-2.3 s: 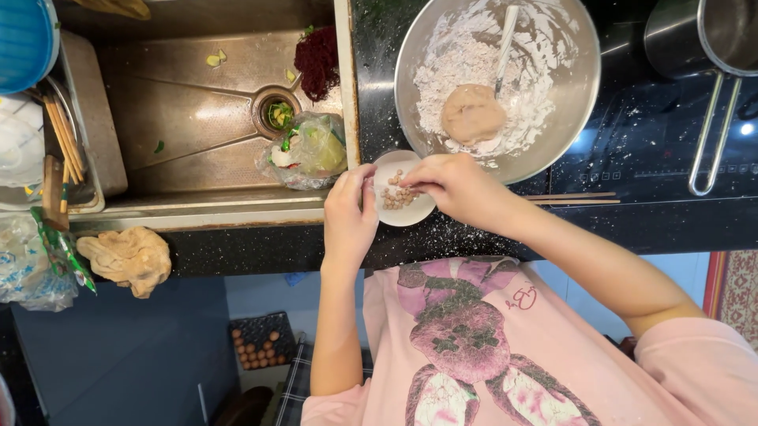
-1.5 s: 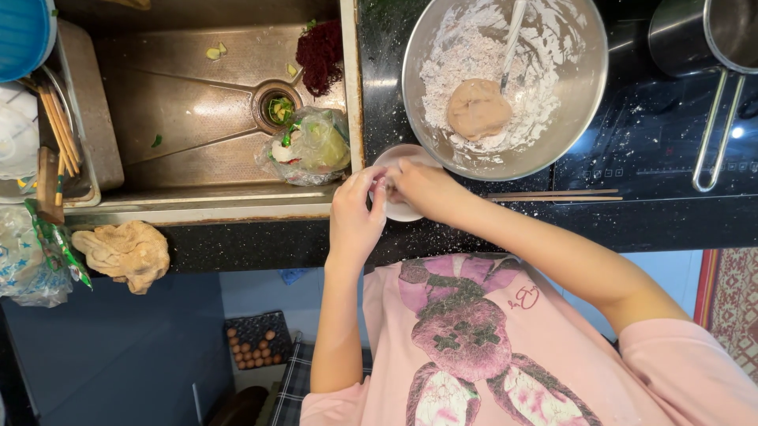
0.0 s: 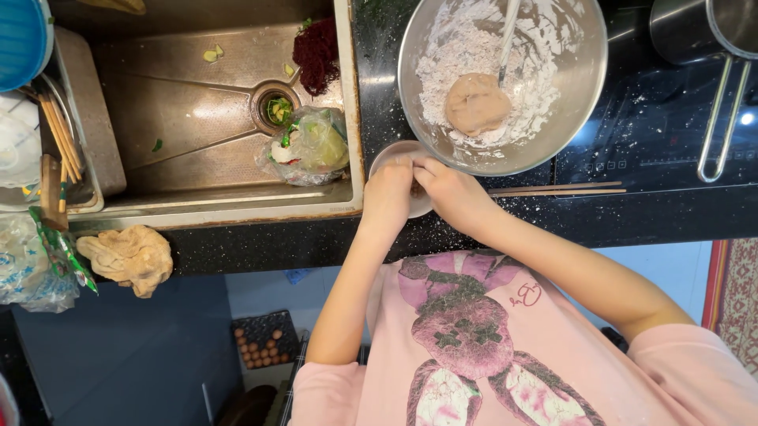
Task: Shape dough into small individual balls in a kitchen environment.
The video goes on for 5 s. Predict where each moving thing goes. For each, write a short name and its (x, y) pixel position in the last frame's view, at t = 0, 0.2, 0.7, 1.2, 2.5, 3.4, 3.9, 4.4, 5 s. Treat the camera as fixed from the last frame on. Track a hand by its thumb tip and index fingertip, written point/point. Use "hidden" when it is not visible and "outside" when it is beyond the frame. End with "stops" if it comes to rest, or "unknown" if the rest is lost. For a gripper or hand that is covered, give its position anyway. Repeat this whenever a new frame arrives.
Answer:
left hand: (405, 177)/(404, 167) (399, 187)/(405, 166) (453, 146)/(455, 130) (477, 103)/(476, 93) (400, 178)/(401, 171) (473, 107)/(479, 94) (475, 86)/(480, 78) (423, 170)/(417, 166) (397, 177)/(401, 171)
right hand: (432, 189)/(412, 170) (438, 191)/(416, 173) (502, 99)/(504, 77) (491, 114)/(493, 83) (477, 118)/(480, 88) (487, 119)/(486, 86) (487, 119)/(491, 87) (480, 121)/(482, 89) (476, 121)/(479, 90)

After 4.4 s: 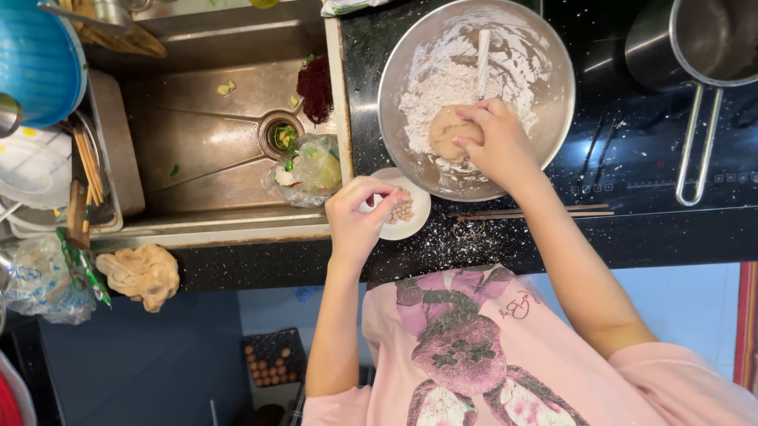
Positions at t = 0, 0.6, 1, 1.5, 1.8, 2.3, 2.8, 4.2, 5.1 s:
large tan dough lump: (454, 133) (449, 135) (450, 133) (451, 132) (458, 133) (474, 134) (474, 132) (456, 134) (469, 134)
left hand: (399, 193)/(394, 188) (379, 198)/(383, 193) (381, 202)/(388, 188) (399, 202)/(384, 201) (408, 203)/(385, 196) (461, 135)/(467, 117) (453, 112)/(458, 107) (389, 204)/(388, 200) (448, 134)/(447, 131)
right hand: (461, 143)/(461, 114) (456, 144)/(458, 115) (457, 143)/(458, 115) (460, 143)/(459, 114) (470, 156)/(480, 115) (483, 146)/(482, 121) (477, 147)/(484, 120) (468, 150)/(478, 121) (475, 149)/(484, 121)

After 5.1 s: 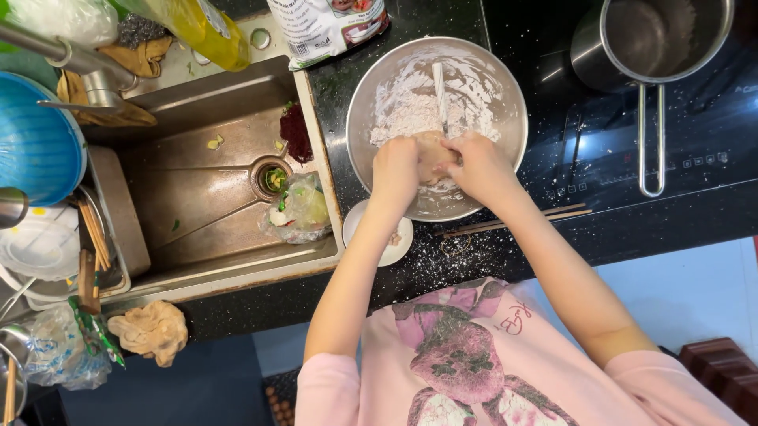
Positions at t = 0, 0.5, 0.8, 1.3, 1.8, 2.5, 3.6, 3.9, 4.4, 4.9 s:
large tan dough lump: (432, 156) (425, 159) (420, 161) (415, 163) (415, 162) (418, 162) (428, 158) (427, 162) (430, 168) (430, 170)
left hand: (413, 158)/(413, 156) (394, 151)/(391, 147) (370, 199)/(370, 201) (350, 225)/(355, 223) (361, 230)/(363, 223) (364, 229)/(368, 218) (405, 157)/(408, 155) (399, 160)/(409, 151) (402, 163)/(409, 151) (407, 164)/(411, 157)

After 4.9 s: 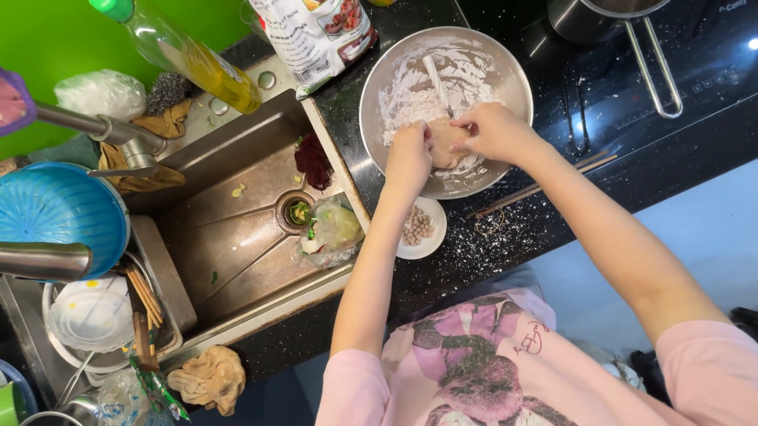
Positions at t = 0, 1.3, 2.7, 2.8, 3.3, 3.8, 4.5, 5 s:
left hand: (423, 143)/(425, 135) (424, 150)/(428, 133) (375, 209)/(372, 190) (363, 209)/(361, 191) (353, 207)/(350, 192) (370, 195)/(360, 181) (439, 142)/(440, 130) (438, 142)/(430, 109)
right hand: (453, 149)/(453, 122) (454, 149)/(450, 120) (437, 200)/(433, 205) (428, 204)/(426, 204) (412, 224)/(408, 218) (410, 223)/(402, 209) (454, 118)/(458, 119) (468, 112)/(457, 103)

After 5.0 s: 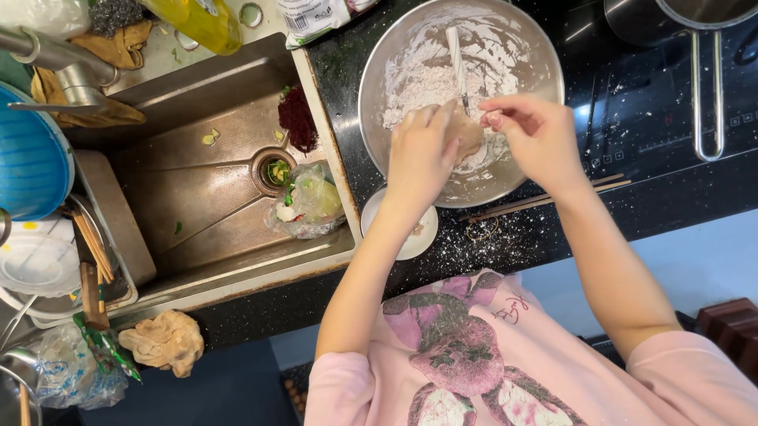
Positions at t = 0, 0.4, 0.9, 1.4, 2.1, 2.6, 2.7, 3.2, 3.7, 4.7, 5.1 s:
large tan dough lump: (464, 135) (442, 141) (442, 141) (442, 141) (452, 136) (456, 133) (458, 133) (440, 138) (440, 138) (440, 138) (451, 136)
left hand: (453, 144)/(451, 105) (430, 176)/(422, 142) (391, 191)/(378, 165) (388, 190)/(375, 163) (439, 137)/(435, 127) (436, 138)/(435, 136) (440, 136)/(435, 133) (403, 164)/(389, 130) (393, 187)/(379, 157) (406, 167)/(395, 137) (433, 141)/(437, 132)
right hand: (494, 117)/(483, 105) (465, 171)/(467, 166) (423, 219)/(425, 212) (411, 232)/(413, 219) (458, 132)/(457, 118) (460, 115)/(465, 112) (468, 108)/(469, 106) (462, 164)/(453, 162) (435, 205)/(426, 201) (439, 161)/(440, 148) (454, 119)/(457, 114)

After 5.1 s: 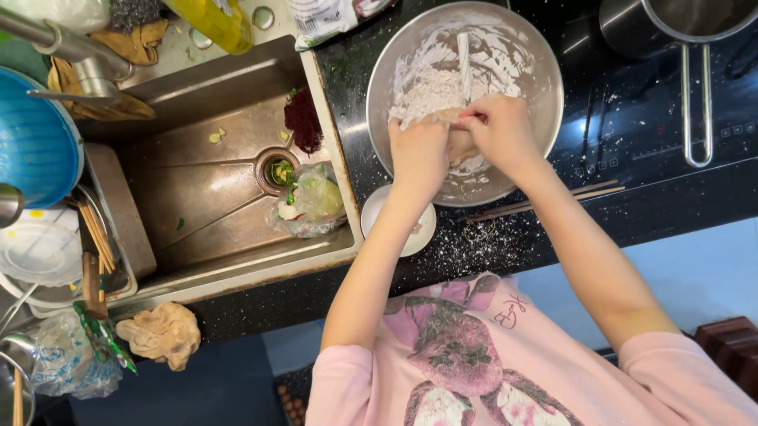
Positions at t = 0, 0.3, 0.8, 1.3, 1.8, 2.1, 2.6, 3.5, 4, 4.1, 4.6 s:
left hand: (440, 140)/(444, 132) (446, 145)/(447, 135) (447, 125)/(446, 81) (418, 148)/(408, 111) (396, 172)/(386, 143) (394, 179)/(383, 152) (393, 178)/(384, 152) (449, 131)/(451, 114) (450, 136)/(450, 118) (436, 133)/(437, 120) (428, 127)/(433, 119)
right hand: (461, 119)/(463, 114) (481, 96)/(478, 89) (468, 121)/(464, 120) (455, 142)/(444, 142) (425, 191)/(421, 185) (414, 208)/(417, 200) (409, 218)/(410, 209) (463, 119)/(468, 115) (491, 90)/(484, 83) (491, 103)/(485, 94) (483, 117)/(484, 118)

